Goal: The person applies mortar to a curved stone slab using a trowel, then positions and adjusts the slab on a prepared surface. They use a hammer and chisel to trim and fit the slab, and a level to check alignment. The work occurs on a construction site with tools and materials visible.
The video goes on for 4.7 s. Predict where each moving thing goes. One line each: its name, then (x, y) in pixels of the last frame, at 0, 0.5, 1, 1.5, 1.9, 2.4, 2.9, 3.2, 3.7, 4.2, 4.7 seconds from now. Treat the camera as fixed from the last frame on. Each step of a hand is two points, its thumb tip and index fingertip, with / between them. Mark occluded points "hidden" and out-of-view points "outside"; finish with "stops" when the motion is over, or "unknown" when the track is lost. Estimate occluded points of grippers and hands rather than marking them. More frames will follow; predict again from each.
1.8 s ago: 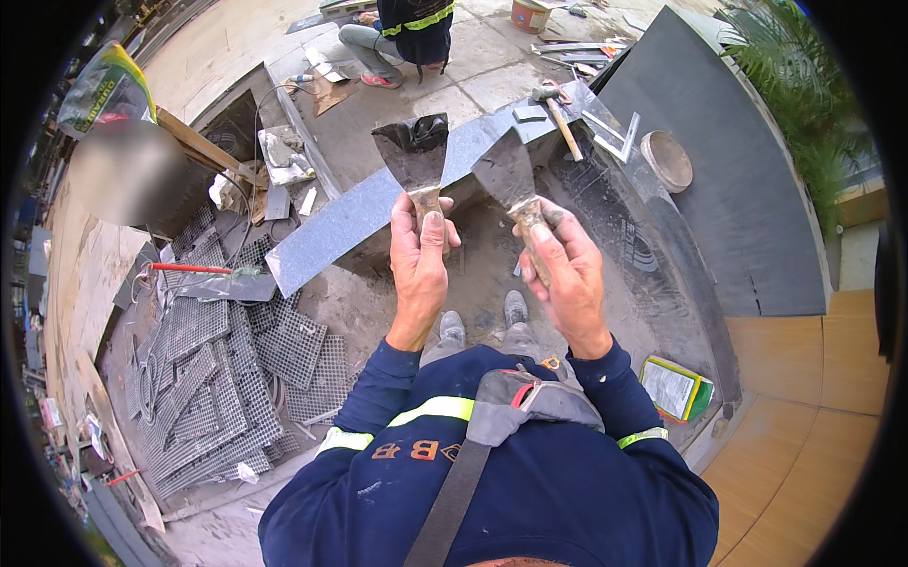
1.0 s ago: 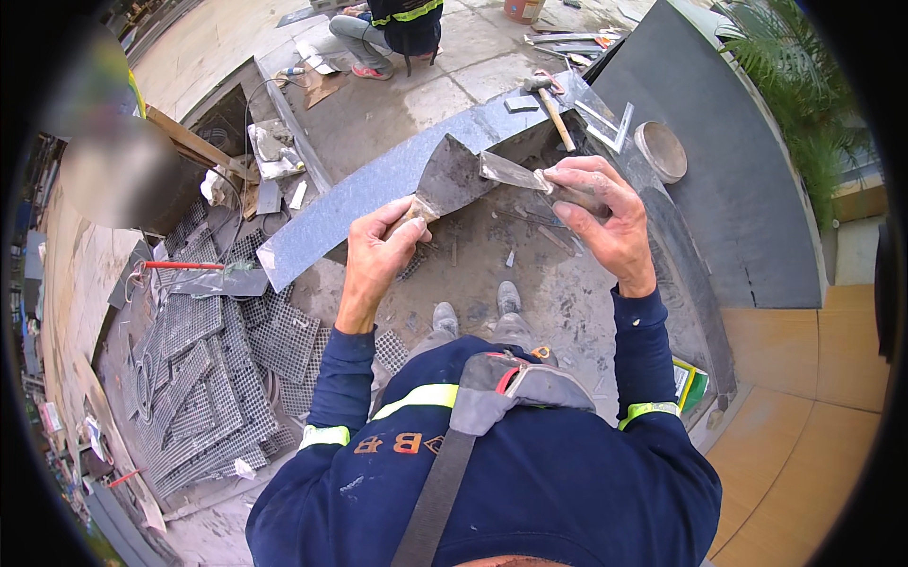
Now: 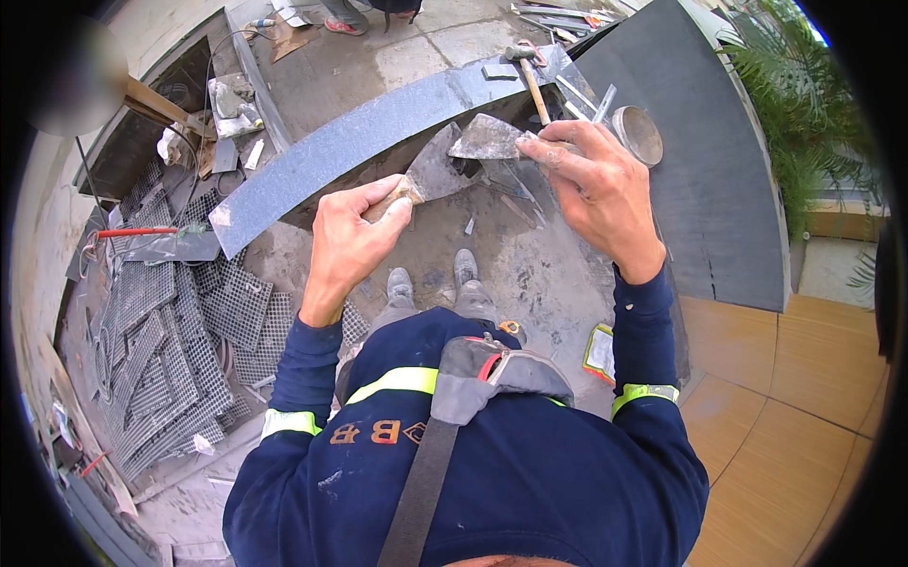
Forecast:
wide putty knife: (418, 181) (413, 186) (429, 185) (467, 162) (503, 99) (560, 130) (484, 132) (429, 124) (434, 166) (443, 178) (449, 172)
narrower putty knife: (518, 143) (514, 163) (518, 143) (549, 123) (578, 114) (613, 92) (538, 99) (483, 125) (464, 135) (474, 144) (484, 144)
left hand: (402, 207)/(401, 180) (398, 208)/(401, 183) (413, 206)/(412, 184) (452, 185)/(458, 166) (511, 119)/(481, 98) (556, 145)/(543, 126) (479, 143)/(477, 133) (432, 134)/(421, 126) (433, 177)/(426, 166) (441, 190)/(439, 180) (448, 182)/(442, 174)
right hand: (561, 170)/(531, 152) (559, 179)/(529, 163) (559, 156)/(532, 141) (571, 144)/(558, 117) (597, 128)/(580, 111) (629, 109)/(614, 91) (553, 109)/(544, 95) (493, 132)/(488, 122) (474, 144)/(466, 132) (484, 147)/(476, 144) (501, 150)/(488, 148)

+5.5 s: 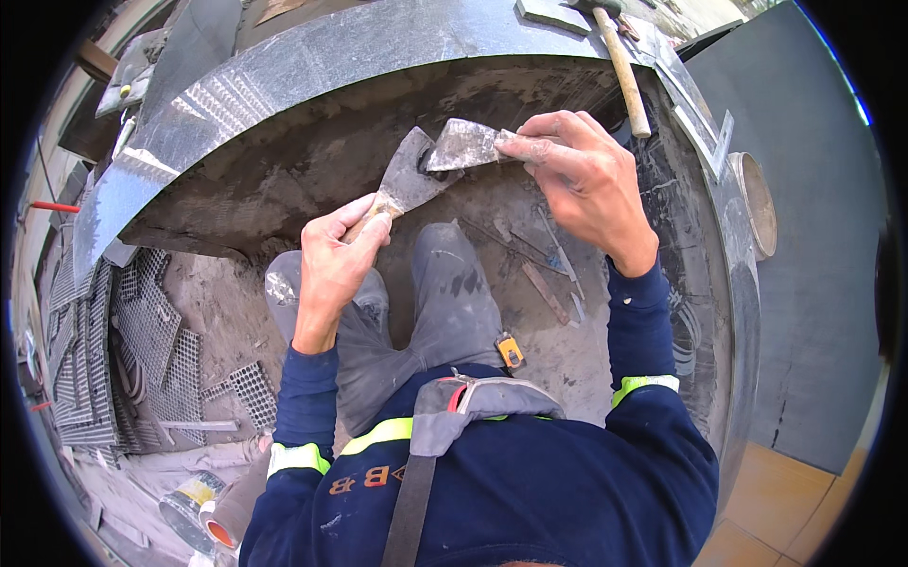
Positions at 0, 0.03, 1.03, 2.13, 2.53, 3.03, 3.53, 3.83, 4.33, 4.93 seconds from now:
wide putty knife: (396, 194) (394, 195) (406, 190) (392, 180) (389, 142) (383, 172) (351, 50) outside outside outside
narrower putty knife: (497, 145) (494, 135) (502, 147) (479, 136) (461, 169) (485, 137) (574, 43) (515, 40) (512, 60) outside
left hand: (383, 218)/(386, 193) (383, 218)/(387, 193) (387, 211)/(399, 190) (377, 204)/(383, 180) (389, 170)/(376, 142) (369, 190)/(376, 166) (371, 72)/(353, 78) (396, 6)/(366, 11) (418, 13)/(376, 11) (413, 10)/(370, 7)
right hand: (541, 163)/(508, 146) (541, 164)/(508, 147) (531, 175)/(514, 145) (514, 161)/(495, 130) (483, 189)/(474, 164) (505, 164)/(502, 123) (537, 60)/(543, 52) (471, 41)/(487, 58) (467, 59)/(483, 75) (439, 3)/(482, 8)

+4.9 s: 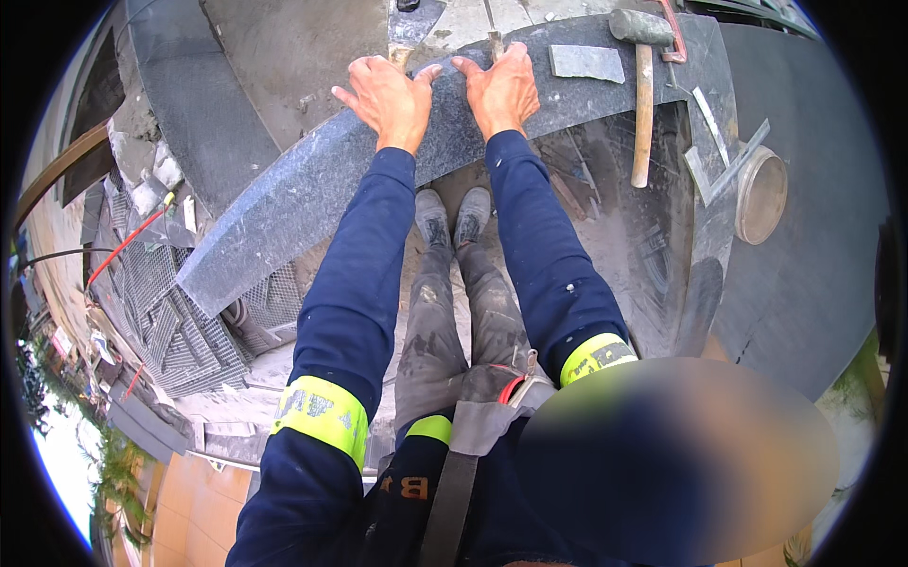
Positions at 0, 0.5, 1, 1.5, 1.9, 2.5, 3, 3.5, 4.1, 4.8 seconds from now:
wide putty knife: (403, 41) (389, 78) (396, 78) (392, 72) (389, 73) (396, 72) (399, 73) (416, 72) (421, 73) (409, 71)
narrower putty knife: (495, 38) (488, 39) (491, 38) (542, 142) (534, 135) (494, 108) (496, 46) (448, 44) (472, 46) (473, 82)
left hand: (434, 72)/(387, 70) (439, 108)/(390, 108) (440, 110)/(392, 105) (438, 106)/(389, 102) (437, 105)/(389, 106) (442, 103)/(392, 103) (442, 105)/(395, 102) (445, 104)/(405, 95) (445, 105)/(410, 97) (445, 105)/(399, 97)
right hand: (461, 63)/(506, 58) (452, 74)/(506, 58) (457, 75)/(508, 59) (504, 150)/(526, 161) (486, 138)/(523, 151) (485, 121)/(521, 125) (475, 72)/(522, 69) (463, 68)/(456, 39) (487, 55)/(492, 40) (458, 104)/(478, 88)

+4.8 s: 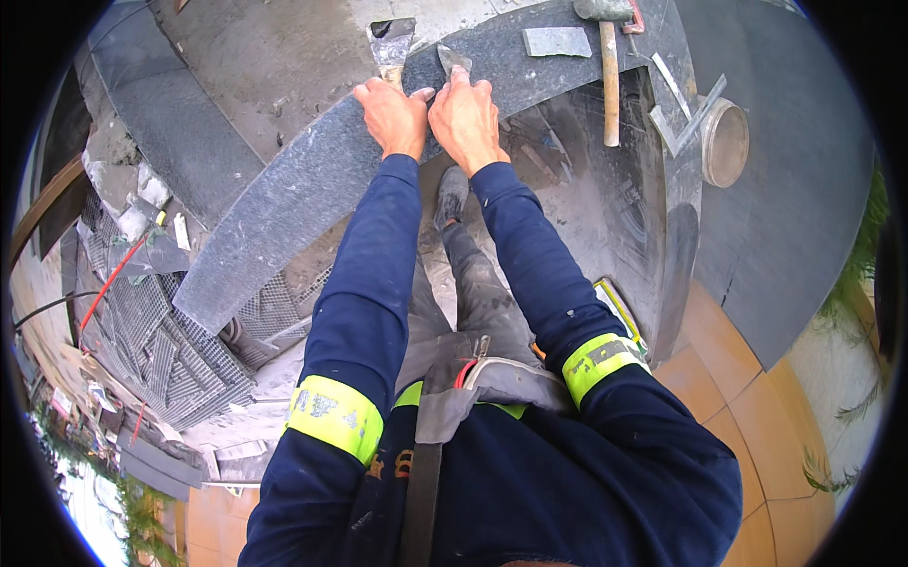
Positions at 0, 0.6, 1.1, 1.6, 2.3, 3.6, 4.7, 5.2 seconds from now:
wide putty knife: (390, 62) (387, 64) (390, 65) (387, 63) (383, 64) (384, 58) (385, 58) (411, 59)
narrower putty knife: (455, 67) (431, 78) (450, 75) (463, 86) (467, 112) (501, 138) (502, 130) (456, 33)
left hand: (427, 91)/(383, 88) (422, 93)/(382, 88) (425, 94)/(381, 89) (424, 93)/(381, 88) (422, 92)/(377, 88) (403, 92)/(374, 84) (406, 91)/(377, 82) (410, 91)/(393, 78)
right hand: (445, 88)/(459, 72) (436, 90)/(444, 86) (440, 97)/(452, 91) (446, 108)/(461, 102) (454, 135)/(467, 126) (505, 167)/(506, 143) (493, 153)/(506, 126) (482, 44)/(457, 28)

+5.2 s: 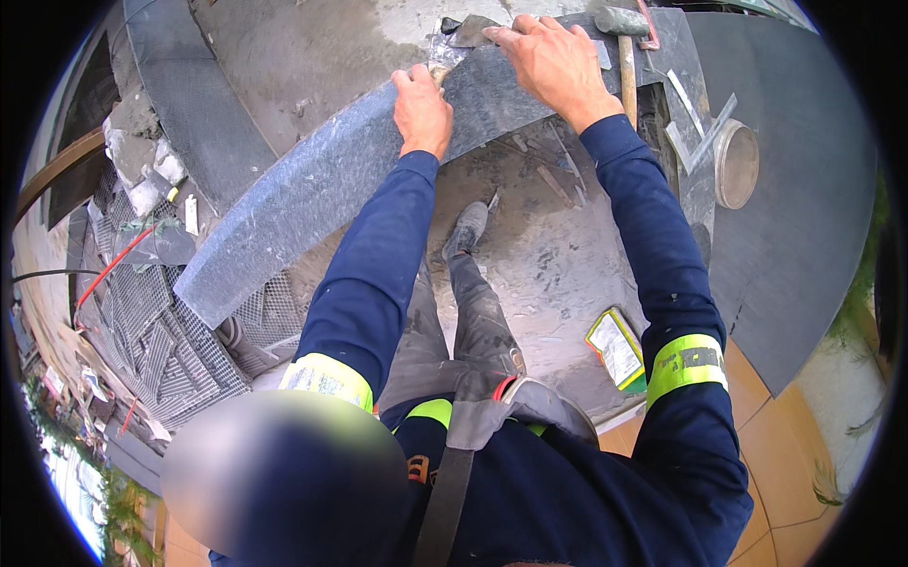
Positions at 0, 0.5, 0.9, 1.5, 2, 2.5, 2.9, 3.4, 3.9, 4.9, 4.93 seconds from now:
wide putty knife: (441, 61) (443, 63) (449, 62) (420, 60) (420, 69) (419, 78) (413, 65) (416, 50) (411, 45) (417, 53) (421, 52)
narrower putty knife: (490, 33) (483, 30) (555, 54) (557, 145) (530, 135) (533, 134) (536, 130) (544, 137) (535, 139) (540, 147) (539, 148)
left hand: (438, 92)/(423, 77) (437, 91)/(425, 78) (437, 93)/(427, 78) (429, 77)/(420, 53) (423, 83)/(411, 81) (429, 85)/(407, 94) (421, 79)/(400, 83) (422, 69)/(402, 72) (421, 68)/(403, 68) (421, 70)/(406, 75) (419, 71)/(405, 75)
right hand: (514, 44)/(491, 28) (507, 37)/(503, 33) (578, 70)/(561, 51) (547, 155)/(554, 139) (542, 136)/(540, 132) (547, 134)/(542, 133) (555, 131)/(548, 130) (552, 138)/(550, 138) (551, 142)/(545, 140) (543, 153)/(546, 139) (536, 155)/(538, 141)

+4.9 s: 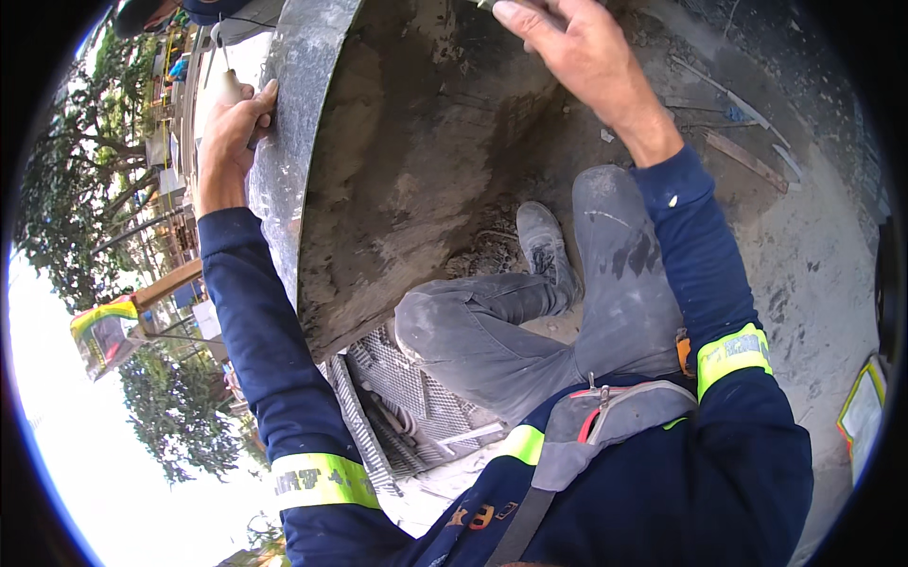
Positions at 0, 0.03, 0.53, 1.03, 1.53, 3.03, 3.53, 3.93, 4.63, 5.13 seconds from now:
wide putty knife: (230, 77) (228, 73) (221, 72) (221, 72) (239, 61) (241, 53) (226, 60) stops
narrower putty knife: (490, 4) (497, 10) (414, 101) (383, 77) outside (453, 63) (382, 101) (361, 98) (316, 112) (376, 85)
left hand: (276, 78)/(259, 96) (273, 81)/(253, 98) (264, 86)/(246, 97) (268, 83)/(249, 95) (278, 73)/(250, 67) (276, 70)/(244, 64) (270, 74)/(245, 75) (266, 79)/(243, 82) (269, 86)/(256, 84) (267, 78)/(247, 80)
right hand: (496, 5)/outside (498, 23)/(489, 2) (427, 118)/(410, 156) (380, 87)/(366, 112) outside (493, 63)/(449, 59) (381, 109)/(356, 128) (360, 98)/(337, 129) (288, 131)/(291, 181) (370, 102)/(352, 141)

